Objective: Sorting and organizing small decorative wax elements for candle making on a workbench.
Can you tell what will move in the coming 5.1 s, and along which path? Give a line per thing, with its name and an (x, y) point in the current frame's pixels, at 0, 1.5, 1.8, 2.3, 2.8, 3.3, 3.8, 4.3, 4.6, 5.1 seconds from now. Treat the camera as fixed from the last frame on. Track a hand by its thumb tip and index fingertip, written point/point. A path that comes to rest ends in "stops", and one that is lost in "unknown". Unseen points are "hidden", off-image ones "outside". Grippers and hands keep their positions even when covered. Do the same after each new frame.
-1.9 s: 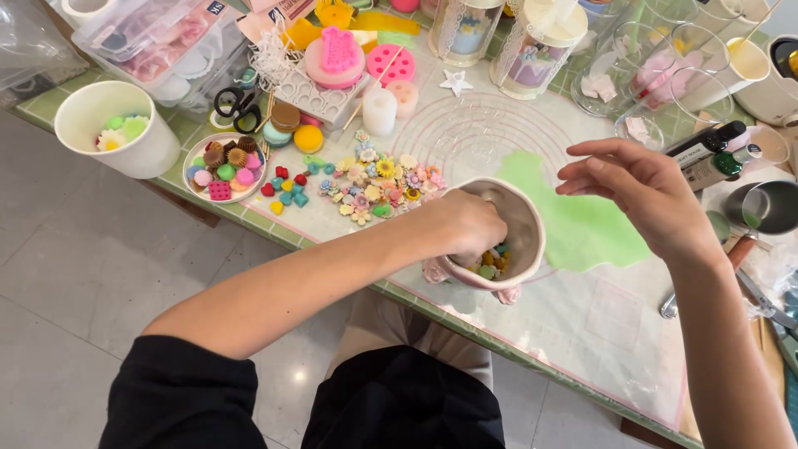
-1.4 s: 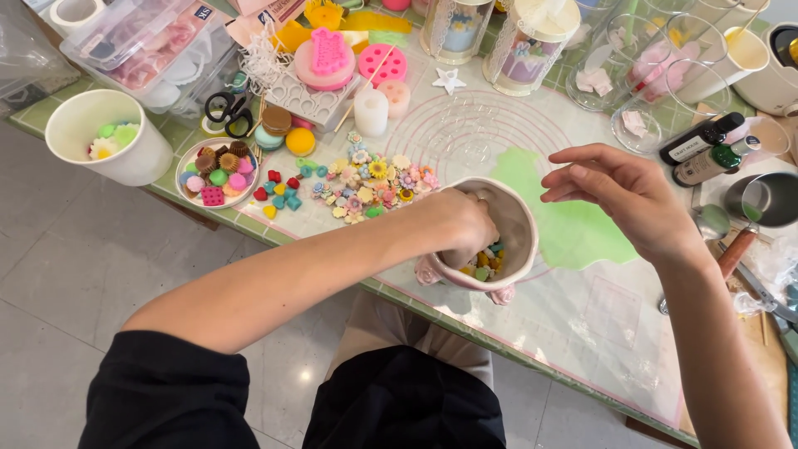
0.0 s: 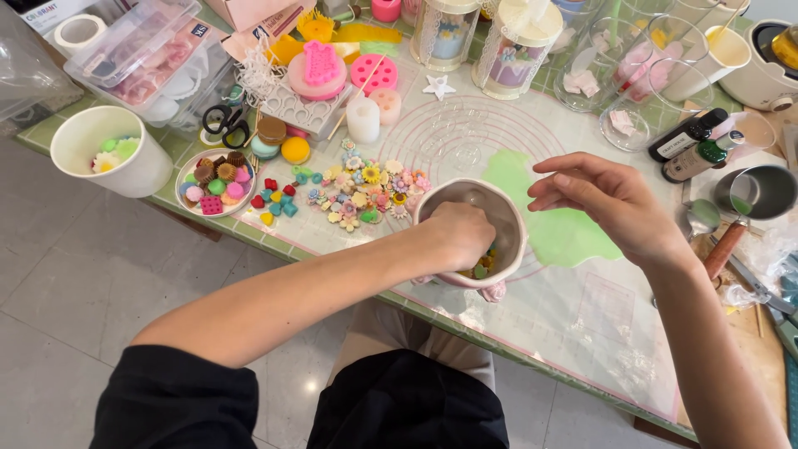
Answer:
round brown wax cookie: hidden (488, 206) (444, 157) (304, 147) (274, 155) (272, 162) stops
small yellow wax flower: hidden hidden hidden (244, 156) (232, 177) (291, 204) hidden hidden hidden hidden
left hand: (466, 252)/(466, 249) (485, 198)/(492, 189) (440, 147)/(443, 134) (249, 163)/(247, 137) (238, 184)/(228, 160) (291, 210)/(286, 195) (367, 174)/(364, 155) (462, 250)/(460, 240) (463, 248)/(450, 231) (469, 231)/(462, 220)
right hand: (563, 181)/(537, 172) (532, 171)/(495, 166) (468, 145)/(431, 153) (310, 167)/(301, 134) (286, 172)/(271, 145) (292, 148)/(267, 136) (542, 166)/(528, 154) (573, 217)/(562, 199) (571, 220)/(560, 202) (575, 224)/(565, 205)

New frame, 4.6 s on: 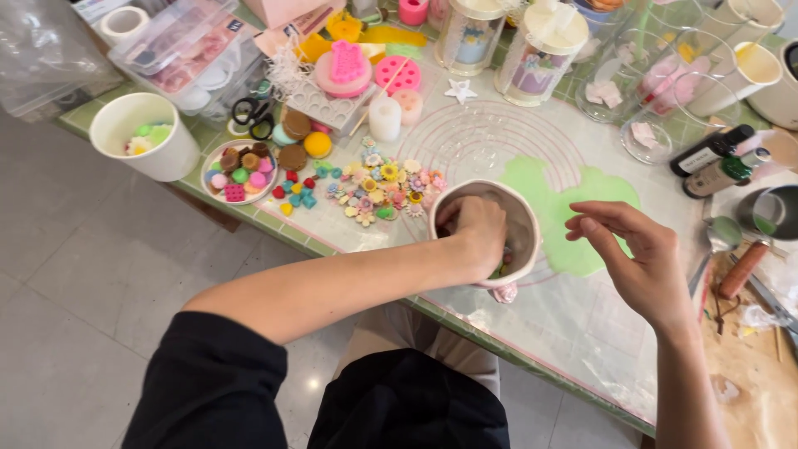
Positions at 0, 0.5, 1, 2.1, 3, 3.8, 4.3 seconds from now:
pink wax macaron: hidden hidden (373, 120) (272, 121) stops
handful of yellow and pastel wax pieces: hidden hidden hidden hidden hidden (512, 202) (475, 160)
small yellow wax piece: hidden hidden hidden hidden hidden (508, 193) (467, 153)
left hand: (475, 252)/(462, 234) (482, 235)/(475, 224) (363, 131)/(367, 117) (270, 129)/(269, 116) (271, 144)/(270, 139) (387, 171)/(392, 165) (440, 174)/(434, 165)
right hand: (585, 228)/(576, 209) (589, 232)/(580, 213) (508, 229)/(499, 204) (475, 270)/(441, 222) (483, 271)/(452, 219) (489, 175)/(478, 190) (459, 131)/(436, 143)

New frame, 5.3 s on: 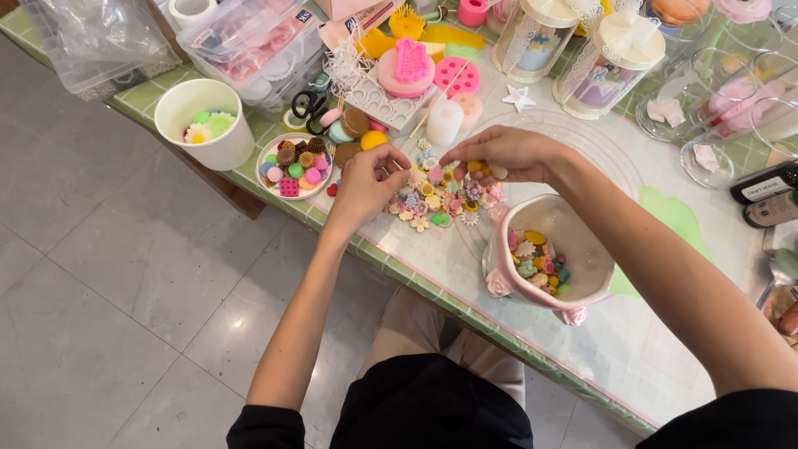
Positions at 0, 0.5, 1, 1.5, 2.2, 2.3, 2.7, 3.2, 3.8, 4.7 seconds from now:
pink and white ceramic pot with roses: (549, 256) (549, 256) (549, 256) (549, 256) (549, 256) (549, 256) (549, 256) (549, 256) (549, 256) (785, 271)
handful of yellow and pastel wax pieces: (484, 168) (484, 158) (475, 165) (470, 169) (410, 157) (409, 155) (373, 161) (361, 181) stops
small yellow wax piece: (475, 166) (474, 159) (464, 164) (406, 142) (295, 158) (293, 158) (321, 181) (335, 199) (345, 188) (345, 188)
left hand: (408, 174)/(407, 169) (432, 167)/(426, 165) (456, 175)/(464, 147) (411, 156)/(408, 147) (292, 170)/(285, 159) (294, 171)/(286, 155) (328, 190)/(321, 176) (356, 203)/(345, 183) (345, 205)/(339, 186) (501, 237)/(509, 224)
right hand: (456, 154)/(443, 166) (470, 138)/(452, 159) (465, 144)/(450, 159) (453, 156)/(435, 156) (393, 147)/(379, 146) (390, 138)/(378, 141) (352, 134)/(339, 144) (366, 141)/(352, 146) (444, 143)/(434, 134) (761, 295)/(742, 267)

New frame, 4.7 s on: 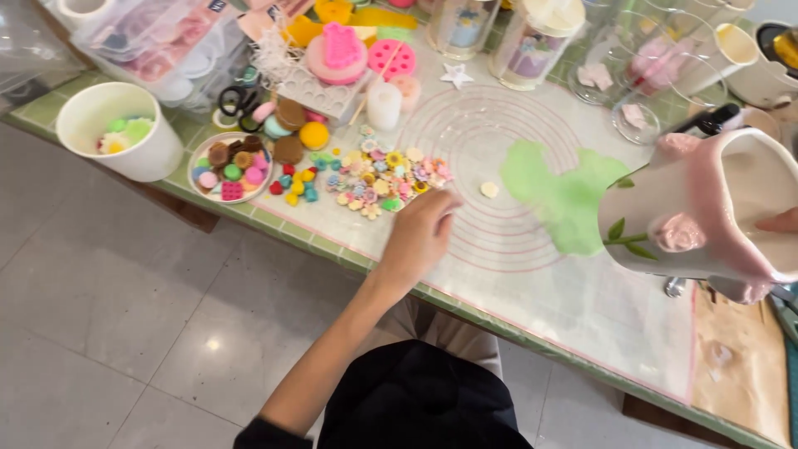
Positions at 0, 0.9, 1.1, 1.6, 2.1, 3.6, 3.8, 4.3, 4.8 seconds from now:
pink and white ceramic pot with roses: (704, 215) (504, 211) (495, 217) (492, 218) (491, 217) (491, 241) (493, 240) (496, 225) (498, 219)
small cream wax flower: (489, 190) (301, 157) (326, 158) hidden hidden hidden hidden hidden hidden
handful of green and pastel wax flowers: hidden hidden hidden hidden hidden hidden hidden (389, 130) (331, 141)
left hand: (450, 215)/(456, 201) (300, 150)/(294, 135) (320, 152)/(316, 130) (307, 163)/(322, 148) (333, 161)/(337, 152) (478, 262)/(500, 234) (486, 253)/(498, 234) (384, 109)/(396, 109) (319, 117)/(343, 126)
right hand: (688, 240)/(672, 217) (539, 210)/(538, 186) (515, 253)/(556, 183) (487, 268)/(532, 207) (478, 270)/(534, 203) (479, 290)/(542, 250) (481, 291)/(544, 248) (473, 280)/(548, 231) (473, 271)/(545, 223)

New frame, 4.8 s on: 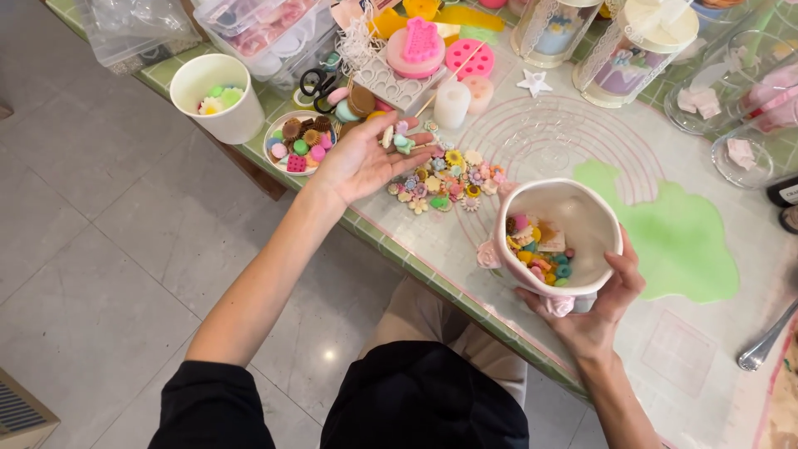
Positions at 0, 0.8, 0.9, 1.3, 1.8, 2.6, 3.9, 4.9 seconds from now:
handful of green and pastel wax flowers: (398, 137) (420, 141) (423, 139) (432, 149) stops
left hand: (391, 113)/(412, 124) (422, 148)/(441, 126) (414, 153)/(441, 125) (420, 152)/(443, 128) (423, 162)/(447, 134) (426, 154)/(435, 124) (335, 165)/(350, 148) (420, 134)/(426, 120)
right hand: (518, 290)/(608, 255) (521, 294)/(611, 257) (521, 294)/(611, 257) (522, 293)/(612, 256) (521, 295)/(611, 259) (521, 294)/(611, 258) (522, 294)/(612, 256) (518, 303)/(607, 276)

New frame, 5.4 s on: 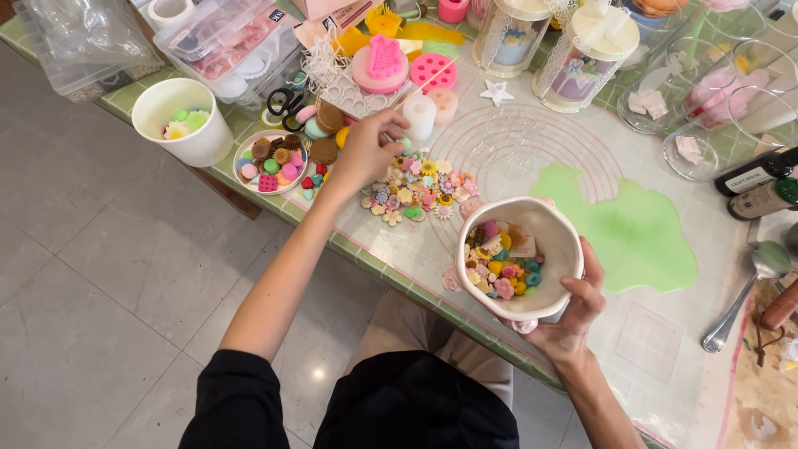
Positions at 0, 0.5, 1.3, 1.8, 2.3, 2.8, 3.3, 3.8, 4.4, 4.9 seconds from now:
pink and white ceramic pot with roses: (519, 259) (519, 262) (516, 263) (517, 264) (516, 261) (520, 257) (520, 251) (515, 240) (506, 241) (506, 241)
handful of multicolored wax flowers: hidden hidden hidden hidden hidden hidden (537, 200) (408, 143) (377, 153) (378, 159)
left hand: (402, 148)/(404, 127) (383, 158)/(388, 146) (497, 284)/(524, 247) (500, 295)/(520, 249) (501, 300)/(517, 255) (497, 291)/(504, 268) (537, 221)/(547, 203) (405, 118)/(426, 120) (348, 118)/(390, 115) (339, 120)/(387, 121)
right hand: (495, 309)/(567, 277) (499, 312)/(568, 278) (496, 316)/(565, 285) (495, 315)/(566, 285) (497, 310)/(565, 279) (492, 306)/(567, 274) (493, 300)/(571, 261) (497, 301)/(575, 248) (397, 156)/(385, 123) (383, 150)/(370, 133)

